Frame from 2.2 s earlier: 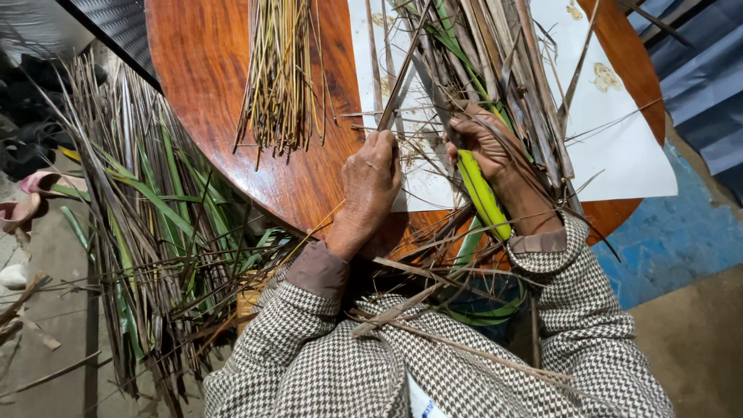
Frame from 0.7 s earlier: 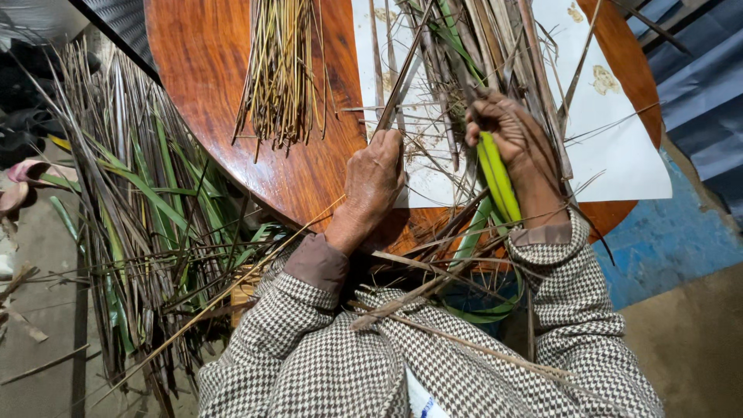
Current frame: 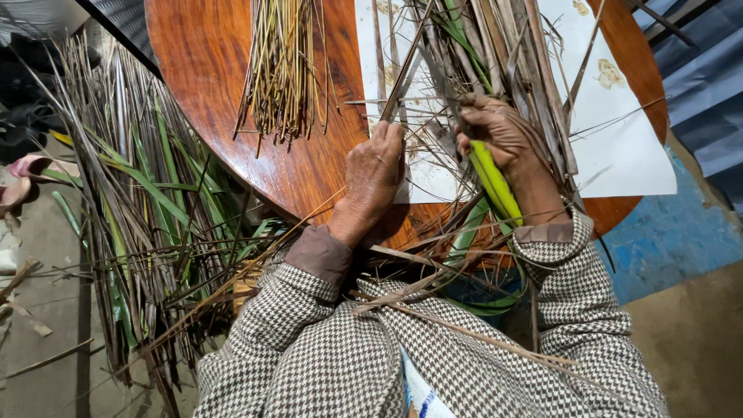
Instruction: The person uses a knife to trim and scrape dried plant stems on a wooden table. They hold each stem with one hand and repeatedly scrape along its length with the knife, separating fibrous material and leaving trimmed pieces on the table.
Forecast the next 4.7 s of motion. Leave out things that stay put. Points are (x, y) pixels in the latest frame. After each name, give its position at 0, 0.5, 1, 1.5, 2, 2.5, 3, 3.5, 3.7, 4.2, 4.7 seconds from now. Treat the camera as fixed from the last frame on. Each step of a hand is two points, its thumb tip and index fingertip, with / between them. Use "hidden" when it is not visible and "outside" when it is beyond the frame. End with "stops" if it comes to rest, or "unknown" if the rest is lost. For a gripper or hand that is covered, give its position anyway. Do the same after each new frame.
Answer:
knife with yellow-green handle: (474, 143) (485, 130) (458, 155) (470, 144) (470, 144) (471, 142) (452, 162) (471, 140) (479, 130) (455, 158) (488, 131)
right hand: (461, 115)/(459, 103) (479, 106)/(476, 95) (443, 129)/(438, 115) (457, 119)/(454, 106) (458, 119)/(453, 104) (459, 119)/(455, 109) (434, 132)/(428, 125) (462, 116)/(461, 107) (472, 109)/(470, 104) (441, 132)/(433, 121) (480, 107)/(478, 96)

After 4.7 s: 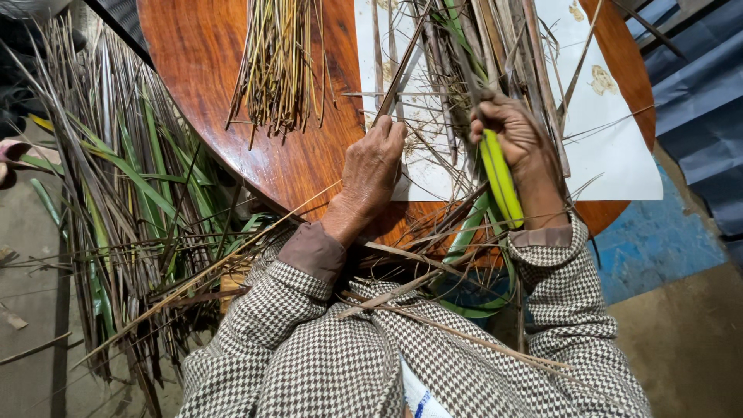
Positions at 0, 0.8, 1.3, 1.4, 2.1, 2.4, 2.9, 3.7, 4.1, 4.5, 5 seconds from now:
knife with yellow-green handle: (486, 131) (467, 147) (476, 141) (478, 139) (499, 126) (491, 129) (468, 147) (500, 125) (459, 156) (480, 137) (478, 135)
right hand: (480, 107)/(479, 96) (456, 121)/(451, 114) (465, 116)/(463, 112) (468, 114)/(467, 111) (494, 100)/(495, 97) (488, 104)/(490, 102) (456, 121)/(455, 117) (494, 100)/(490, 96) (444, 131)/(436, 122) (473, 111)/(471, 102) (470, 109)/(470, 101)

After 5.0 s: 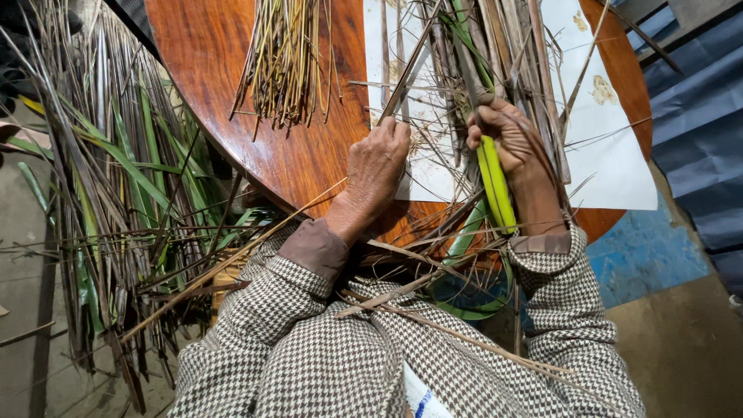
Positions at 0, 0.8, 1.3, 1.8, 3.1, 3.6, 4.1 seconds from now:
knife with yellow-green handle: (484, 137) (458, 161) (481, 143) (493, 136) (491, 137) (504, 130) (480, 144)
right hand: (477, 111)/(477, 103) (443, 133)/(436, 124) (469, 115)/(468, 108) (488, 105)/(488, 102) (485, 111)/(482, 103) (496, 103)/(497, 97) (474, 118)/(473, 112)

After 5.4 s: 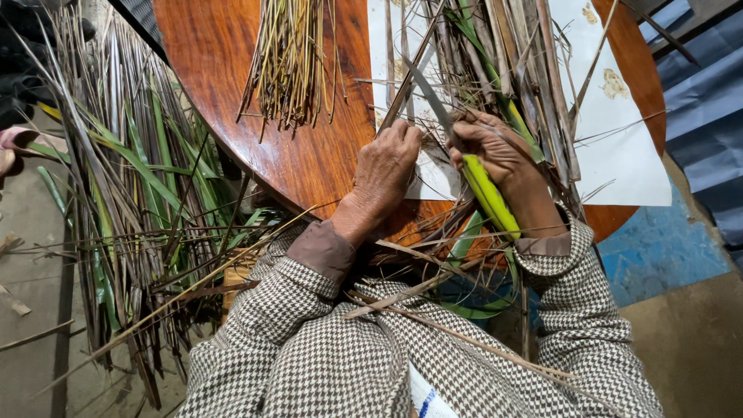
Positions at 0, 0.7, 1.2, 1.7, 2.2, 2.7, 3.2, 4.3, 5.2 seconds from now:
knife with yellow-green handle: (467, 156) (480, 147) (481, 145) (466, 157) (503, 125) (498, 131) (466, 163) (479, 151) (494, 138)
left hand: (408, 150)/(412, 144) (406, 156)/(411, 146) (407, 157)/(414, 147) (408, 154)/(415, 145) (403, 154)/(408, 145) (391, 141)/(393, 138) (395, 147)/(401, 137) (400, 141)/(404, 138) (393, 139)/(401, 140)
right hand: (455, 127)/(451, 123) (471, 118)/(471, 111) (469, 116)/(471, 109) (454, 126)/(453, 119) (502, 98)/(500, 97) (491, 108)/(489, 76) (454, 136)/(437, 113) (467, 122)/(458, 97) (486, 105)/(480, 76)

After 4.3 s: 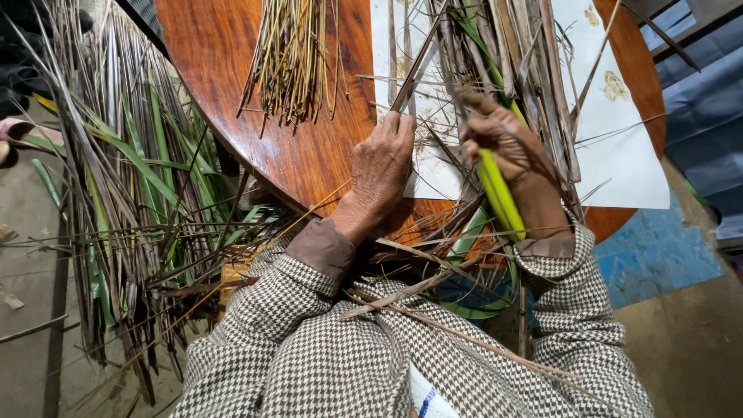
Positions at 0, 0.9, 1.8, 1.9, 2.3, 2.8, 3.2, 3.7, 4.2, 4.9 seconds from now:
knife with yellow-green handle: (482, 151) (497, 137) (465, 164) (466, 164) (473, 158) (480, 151) (492, 140) (470, 159) (483, 147) (499, 134)
right hand: (470, 121)/(462, 96) (490, 105)/(484, 75) (451, 137)/(440, 114) (453, 136)/(443, 112) (460, 130)/(451, 107) (465, 126)/(460, 106) (485, 113)/(481, 97) (455, 131)/(449, 113) (473, 120)/(469, 106) (495, 107)/(495, 94)

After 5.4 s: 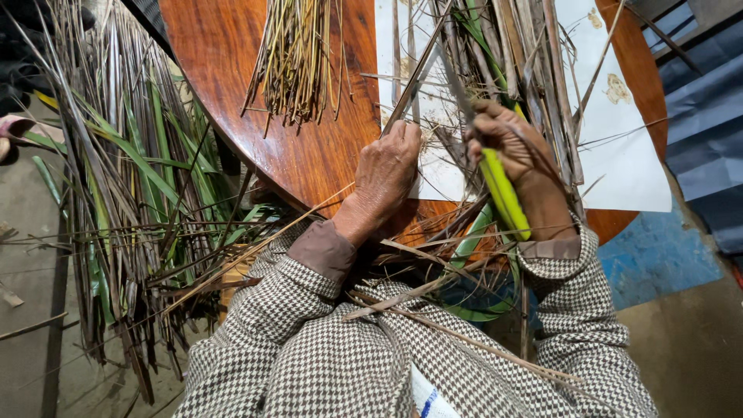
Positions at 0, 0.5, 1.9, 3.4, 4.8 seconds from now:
knife with yellow-green handle: (485, 150) (480, 156) (471, 164) (480, 153) (470, 164)
right hand: (477, 122)/(473, 106) (469, 128)/(465, 111) (459, 138)/(453, 121) (470, 128)/(467, 107) (455, 136)/(451, 117)

